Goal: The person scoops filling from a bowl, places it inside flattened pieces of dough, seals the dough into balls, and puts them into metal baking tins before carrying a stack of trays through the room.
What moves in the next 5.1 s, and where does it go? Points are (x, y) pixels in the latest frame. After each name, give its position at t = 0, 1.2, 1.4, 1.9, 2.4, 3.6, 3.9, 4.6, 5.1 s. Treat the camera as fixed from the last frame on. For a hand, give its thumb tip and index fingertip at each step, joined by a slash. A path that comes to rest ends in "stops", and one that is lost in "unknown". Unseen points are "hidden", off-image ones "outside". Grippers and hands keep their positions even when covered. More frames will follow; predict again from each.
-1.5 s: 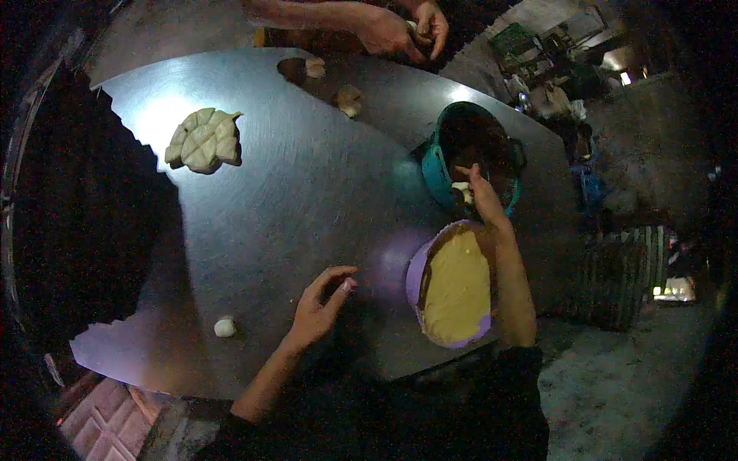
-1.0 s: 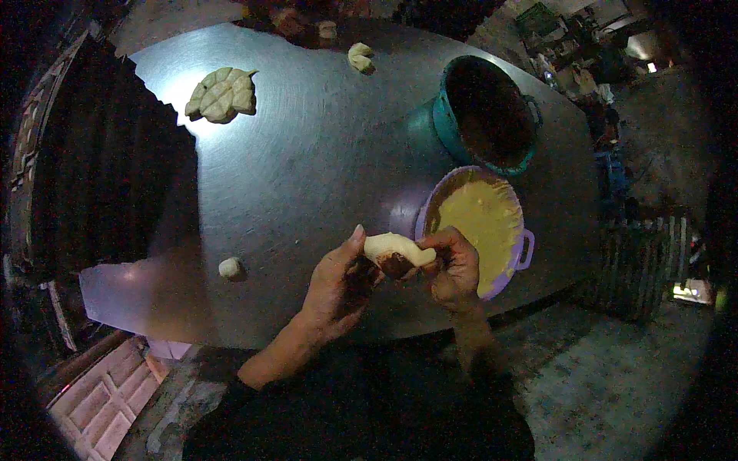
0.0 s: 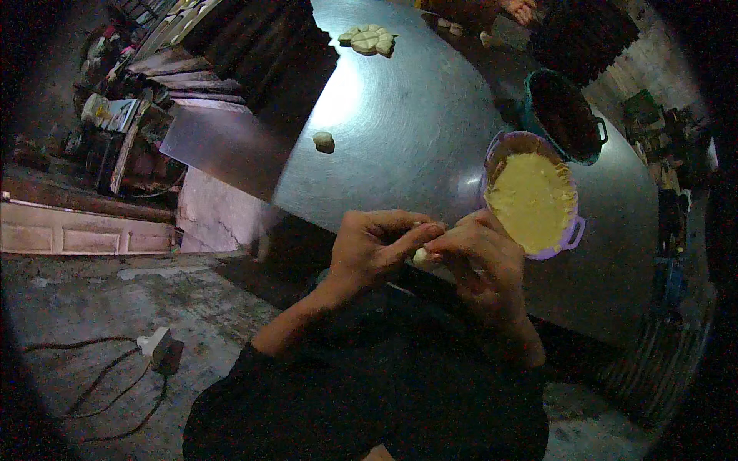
dough ball with brown filling: (422, 255) (324, 129) stops
dough ball with brown filling: hidden hidden hidden (354, 41) (394, 164) (537, 98) (546, 140) (481, 158) (427, 198)
left hand: (427, 230)/(434, 222) (300, 139)/(305, 136) (282, 145)/(287, 144) (243, 167)/(249, 167) (382, 160)/(397, 159) (486, 134)/(486, 116) (467, 138)/(473, 137) (453, 122)/(482, 151) (424, 207)/(434, 180)
right hand: (437, 259)/(438, 246) (339, 131)/(338, 126) (343, 118)/(339, 111) (355, 46)/(350, 39) (385, 155)/(403, 127) (539, 94)/(538, 92) (547, 109)/(541, 125) (508, 169)/(505, 154) (435, 229)/(437, 206)

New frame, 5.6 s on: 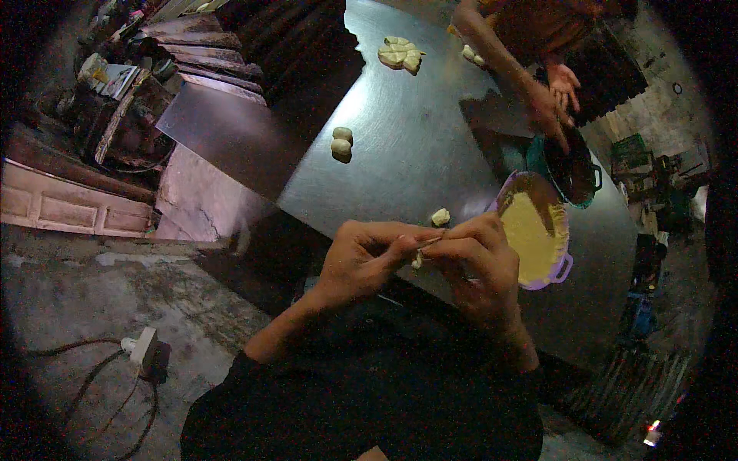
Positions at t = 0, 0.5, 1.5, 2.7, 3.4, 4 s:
dough ball with brown filling: (417, 258) (355, 166) (358, 154) stops
dough ball with yellow filling: (441, 217) (441, 217) (442, 218) (497, 200) (446, 148) (427, 156)
left hand: (424, 249)/(432, 235) (356, 162)/(369, 173) (362, 193)/(368, 195) (483, 222)/(485, 179) (430, 147)/(444, 167) (430, 174)/(437, 165)
right hand: (432, 261)/(435, 245) (351, 184)/(356, 132) (444, 222)/(452, 222) (493, 214)/(501, 195) (461, 171)/(477, 165) (431, 204)/(433, 187)

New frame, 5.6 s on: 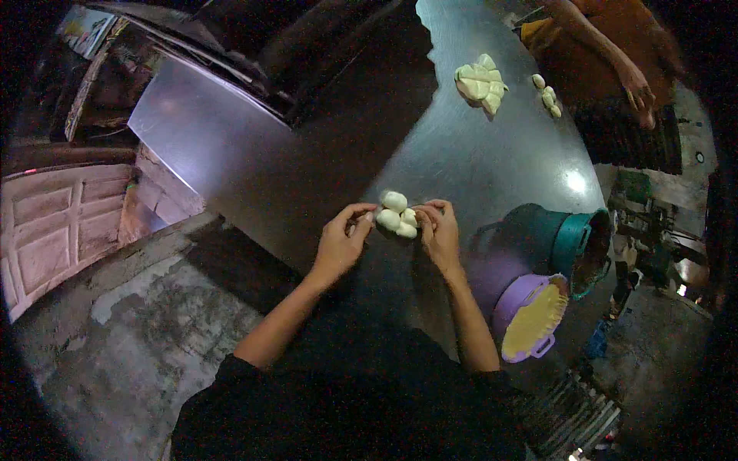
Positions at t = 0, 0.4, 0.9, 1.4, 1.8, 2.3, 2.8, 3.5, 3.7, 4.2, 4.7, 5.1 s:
small dough scrap: hidden hidden (463, 78) (466, 238) (471, 145) hidden hidden hidden hidden hidden hidden hidden
dough ball with yellow filling: hidden hidden hidden hidden (473, 107) (465, 85) (460, 244) (510, 390) (509, 403) (512, 361) (519, 329) (516, 334)
left hand: (369, 219)/(371, 211) (320, 212)/(321, 209) (319, 244)/(323, 233) (366, 292)/(368, 283) (351, 272)/(355, 264) (325, 224)/(326, 222) (391, 248)/(403, 245) (494, 380)/(512, 363) (475, 433)/(506, 389) (492, 368)/(511, 311) (488, 324)/(495, 314) (512, 309)/(511, 316)
right hand: (422, 216)/(423, 210) (469, 108)/(471, 88) (460, 93)/(463, 72) (485, 251)/(478, 217) (484, 170)/(488, 132) (461, 96)/(476, 69) (464, 248)/(472, 210) (498, 389)/(512, 369) (503, 396)/(515, 379) (516, 366)/(526, 336) (529, 327)/(531, 319) (519, 349)/(523, 327)

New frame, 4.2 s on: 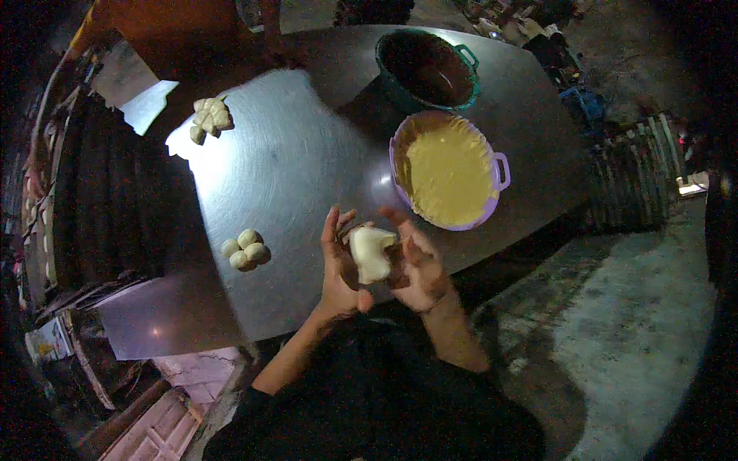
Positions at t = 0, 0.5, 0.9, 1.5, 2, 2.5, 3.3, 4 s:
dough ball with yellow filling: (370, 252) (418, 202) (355, 226) (373, 274) (383, 337) (305, 309) (271, 245) (271, 245)
dough ball with yellow filling: hidden hidden (208, 189) (208, 189) (208, 189) (208, 189) (208, 189) (311, 294)
left hand: (371, 277)/(342, 214) (359, 240)/(366, 225) (327, 215)/(352, 215) (365, 276)/(364, 251) (391, 335)/(386, 312) (299, 304)/(309, 293) (227, 288)/(231, 282) (292, 295)/(279, 286)
right hand: (397, 248)/(385, 211) (431, 187)/(430, 178) (390, 229)/(383, 205) (397, 289)/(392, 283) (398, 331)/(397, 324) (317, 316)/(282, 291) (259, 207)/(260, 201) (328, 305)/(308, 282)

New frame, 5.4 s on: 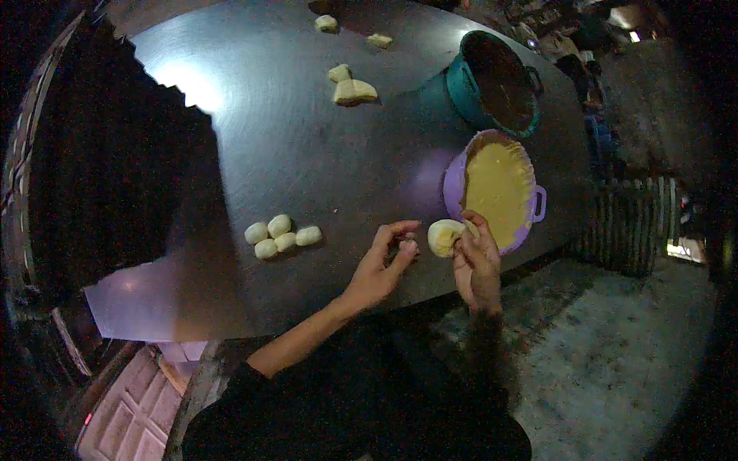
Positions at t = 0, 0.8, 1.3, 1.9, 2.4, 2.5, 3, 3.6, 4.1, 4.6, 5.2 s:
small round dough ball: (266, 248) (266, 248) (266, 248) (266, 248) hidden hidden hidden (259, 264) (34, 339) (25, 284) hidden
dough ball with brown filling: (256, 233) (256, 233) (256, 233) (256, 233) hidden hidden hidden (256, 255) hidden hidden hidden
dough ball with brown filling: (285, 242) (285, 242) (285, 242) (285, 242) hidden hidden hidden (273, 274) (44, 361) hidden hidden
dough ball with yellow filling: (279, 226) (279, 226) (279, 226) (279, 226) (279, 226) (294, 225) (286, 239) (277, 256) hidden hidden hidden
dough ball with yellow filling: (308, 236) (308, 236) (308, 236) (308, 236) (308, 236) (314, 238) (284, 245) (295, 281) (56, 380) hidden hidden
dough ball with yellow filling: (446, 237) (381, 325) (440, 363) (329, 308) (318, 211) (313, 223) (284, 228) (303, 263) (51, 370) hidden hidden
left hand: (412, 244)/(416, 228) (386, 336)/(378, 308) (440, 368)/(441, 349) (324, 297)/(333, 285) (297, 244)/(280, 197) (302, 255)/(298, 204) (278, 259)/(271, 218) (242, 254)/(245, 233) (67, 359)/(73, 331) unknown
right hand: (467, 232)/(465, 209) (408, 341)/(405, 346) (450, 363)/(457, 367) (323, 325)/(311, 306) (325, 213)/(326, 198) (322, 227)/(319, 202) (304, 250)/(281, 221) (266, 242)/(256, 263) unknown

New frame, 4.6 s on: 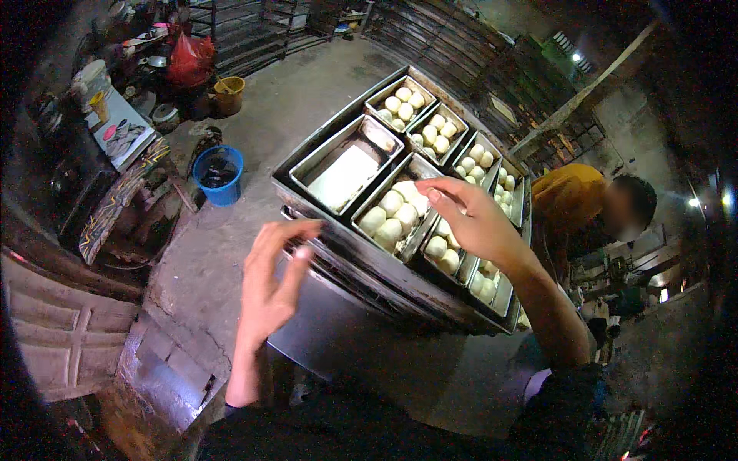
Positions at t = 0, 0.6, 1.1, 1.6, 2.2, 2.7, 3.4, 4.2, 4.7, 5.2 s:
dough piece with brown filling: (523, 317) (523, 317) (523, 317) (523, 317) (497, 371) (559, 389) (574, 329) (566, 370) (577, 410) (570, 414)
left hand: (310, 250)/(315, 225) (407, 241)/(401, 212) (348, 204)/(352, 186) (305, 337)/(296, 317) (466, 402)/(465, 393) (550, 397)/(549, 382) (525, 360)/(523, 345) (546, 381)/(543, 379) (562, 404)/(559, 404) (560, 412)/(558, 402)
right hand: (428, 199)/(422, 187) (411, 188)/(403, 170) (396, 218)/(398, 203) (498, 328)/(499, 324) (493, 368)/(489, 363) (548, 395)/(545, 383) (574, 330)/(573, 326) (568, 369)/(563, 360) (565, 417)/(572, 400) (553, 421)/(561, 417)

